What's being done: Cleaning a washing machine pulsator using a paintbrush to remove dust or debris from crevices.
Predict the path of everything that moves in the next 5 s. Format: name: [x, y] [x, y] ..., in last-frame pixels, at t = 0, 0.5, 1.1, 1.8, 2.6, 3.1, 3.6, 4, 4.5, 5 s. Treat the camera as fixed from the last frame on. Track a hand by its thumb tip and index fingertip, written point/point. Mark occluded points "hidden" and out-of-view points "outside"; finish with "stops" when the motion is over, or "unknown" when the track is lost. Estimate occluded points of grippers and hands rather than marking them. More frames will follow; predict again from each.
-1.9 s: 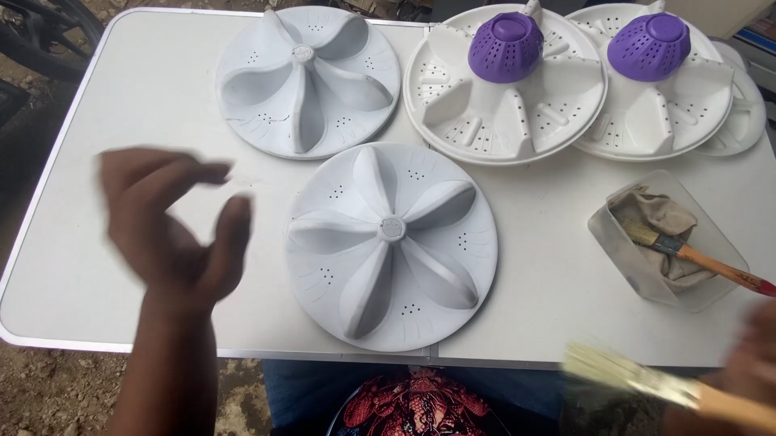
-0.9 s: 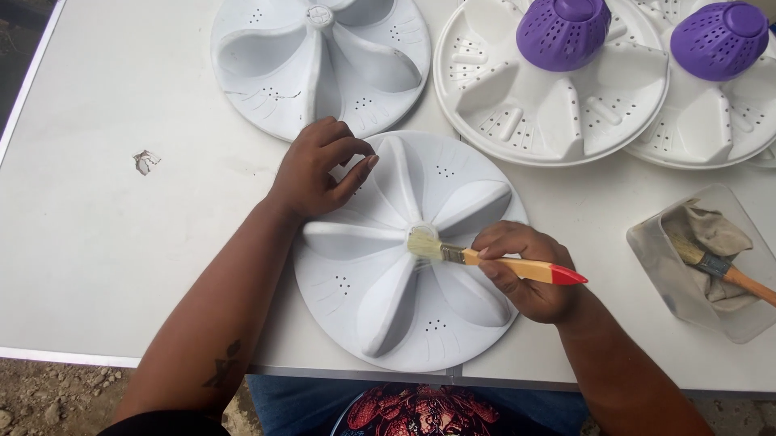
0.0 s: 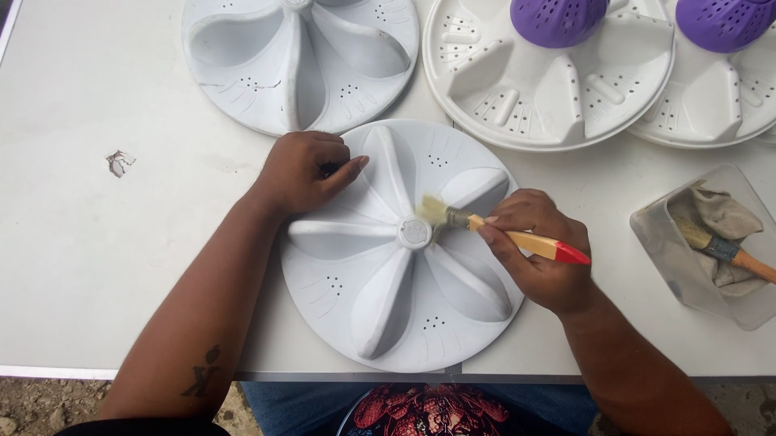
pale gray five-finned pulsator: [407, 245] [407, 246] [407, 242] [406, 240] [392, 238] [391, 233] [392, 228] [390, 233] [396, 236] [397, 239]
wooden paintbrush with red tip: [503, 234] [502, 256] [489, 256] [481, 305] [379, 247] [367, 313] [345, 284] [332, 276] [337, 303] [359, 286]
left hand: [363, 159]/[339, 180] [363, 158]/[340, 178] [361, 154]/[341, 178] [360, 156]/[324, 176] [360, 159]/[330, 178] [358, 158]/[326, 176] [360, 160]/[334, 177] stops
right hand: [483, 240]/[488, 233] [486, 242]/[486, 235] [477, 260]/[473, 253] [460, 320]/[470, 320] [355, 273]/[370, 276] [350, 298]/[367, 303] [345, 304]/[341, 290] [320, 299]/[321, 294] [339, 306]/[347, 308] [347, 291]/[349, 291]

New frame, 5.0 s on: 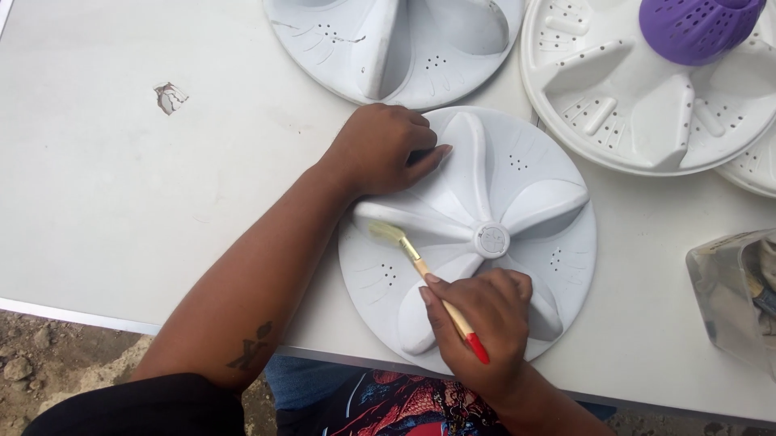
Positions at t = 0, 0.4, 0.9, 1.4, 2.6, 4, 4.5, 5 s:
wooden paintbrush with red tip: [435, 288] [412, 289] [392, 290] [395, 286] [403, 304] [478, 330] [448, 355] [545, 365]
right hand: [420, 291]/[426, 292] [405, 295]/[410, 296] [392, 298]/[397, 301] [396, 290]/[402, 296] [395, 301]/[403, 311] [468, 323]/[485, 352] [449, 342]/[468, 365] [524, 365]/[540, 375]

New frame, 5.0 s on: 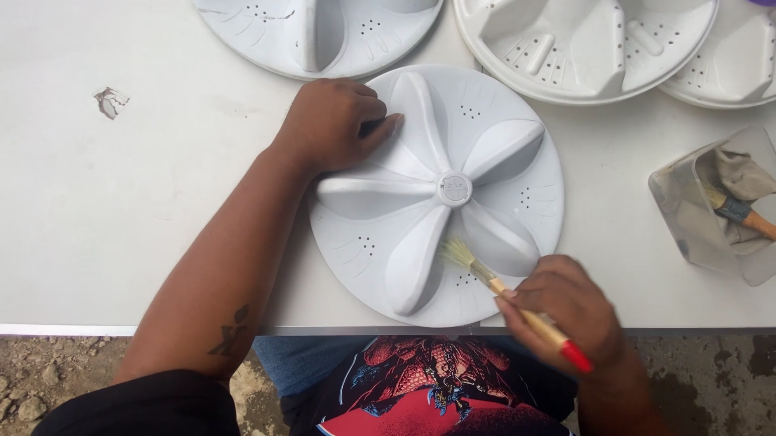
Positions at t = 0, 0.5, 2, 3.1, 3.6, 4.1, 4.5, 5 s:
wooden paintbrush with red tip: [514, 302] [521, 281] [547, 315] [555, 302] [560, 308] [545, 303] [564, 301] [546, 291]
right hand: [495, 307]/[509, 312] [495, 295]/[509, 301] [521, 325]/[532, 332] [538, 302]/[553, 314] [543, 299]/[554, 316] [532, 304]/[545, 317] [533, 301]/[548, 306] [521, 302]/[532, 304]

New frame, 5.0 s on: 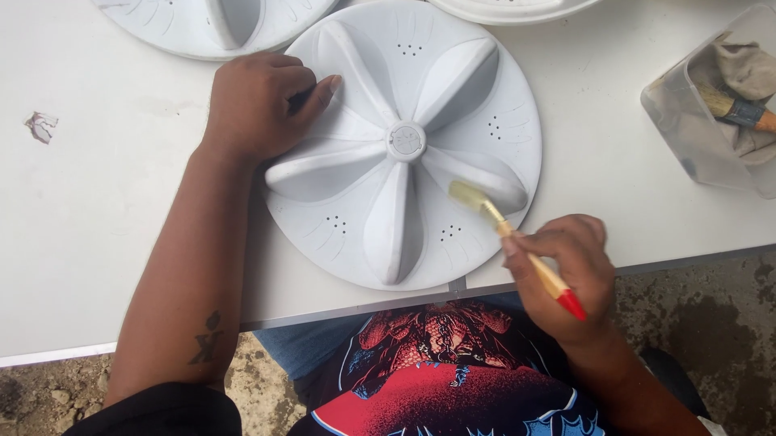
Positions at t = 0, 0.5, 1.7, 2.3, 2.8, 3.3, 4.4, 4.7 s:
pale gray five-finned pulsator: [403, 145] [402, 145] [401, 152] [398, 152] [401, 162] stops
wooden paintbrush with red tip: [519, 245] [491, 301] [497, 298] [552, 222] [540, 278] [578, 244] [548, 266] [562, 230]
left hand: [331, 80]/[280, 109] [331, 79]/[279, 109] [329, 79]/[279, 110] [414, 203]/[407, 102] [416, 171]/[404, 112] [410, 175]/[416, 126] stops
right hand: [494, 261]/[504, 262] [475, 292]/[488, 294] [489, 294]/[498, 293] [546, 241]/[550, 212] [585, 323]/[538, 259] [571, 255]/[567, 259] [555, 248]/[550, 250] [550, 238]/[549, 251]

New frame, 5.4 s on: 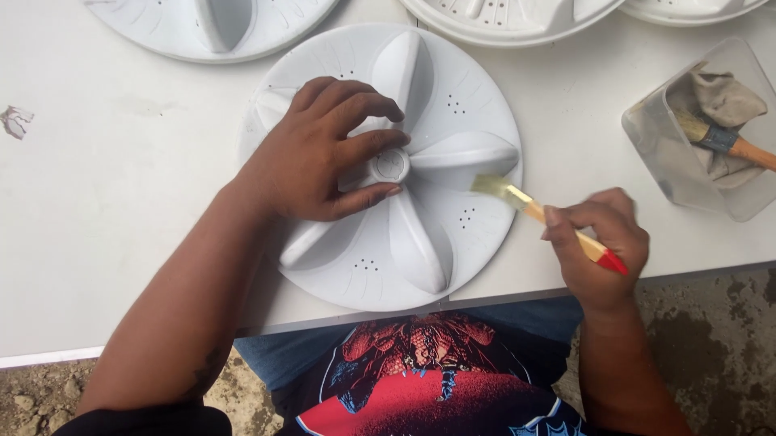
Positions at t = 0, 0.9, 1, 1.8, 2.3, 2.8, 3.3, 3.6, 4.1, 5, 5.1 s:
wooden paintbrush with red tip: [553, 220] [505, 244] [508, 243] [492, 219] [503, 213] [484, 231] [492, 212] [482, 232] [488, 236] [483, 239] [498, 211]
right hand: [529, 235]/[533, 244] [501, 252]/[494, 253] [507, 235]/[506, 238] [487, 227]/[486, 229] [493, 211]/[490, 219] [478, 222]/[478, 226] [474, 211]/[485, 223] [470, 227]/[475, 231] [475, 231]/[474, 231] [473, 242]/[475, 229] [478, 226]/[484, 215]

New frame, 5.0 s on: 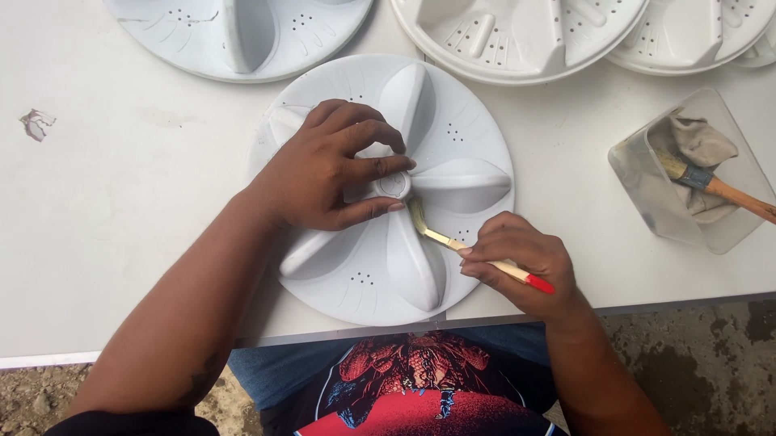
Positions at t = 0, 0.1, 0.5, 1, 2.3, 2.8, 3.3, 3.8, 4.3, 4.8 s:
pale gray five-finned pulsator: [382, 189] [381, 188] [381, 188] [379, 192] [375, 188] [381, 201] [380, 205] stops
wooden paintbrush with red tip: [480, 256] [495, 230] [488, 249] [544, 176] [511, 246] [507, 233] [505, 210] [488, 240] [496, 244] [496, 253]
left hand: [401, 205]/[411, 166] [400, 203]/[412, 163] [398, 203]/[410, 166] [397, 229]/[410, 169] [379, 203]/[388, 165] [386, 215]/[395, 174] [388, 218]/[396, 175] [387, 225]/[396, 180] stops
right hand: [470, 258]/[473, 246] [476, 243]/[481, 233] [480, 249]/[478, 239] [545, 196]/[534, 172] [516, 259]/[515, 237] [505, 223]/[501, 216] [494, 222]/[489, 219] [486, 238]/[482, 230] [495, 235]/[487, 230] [487, 251]/[485, 249]

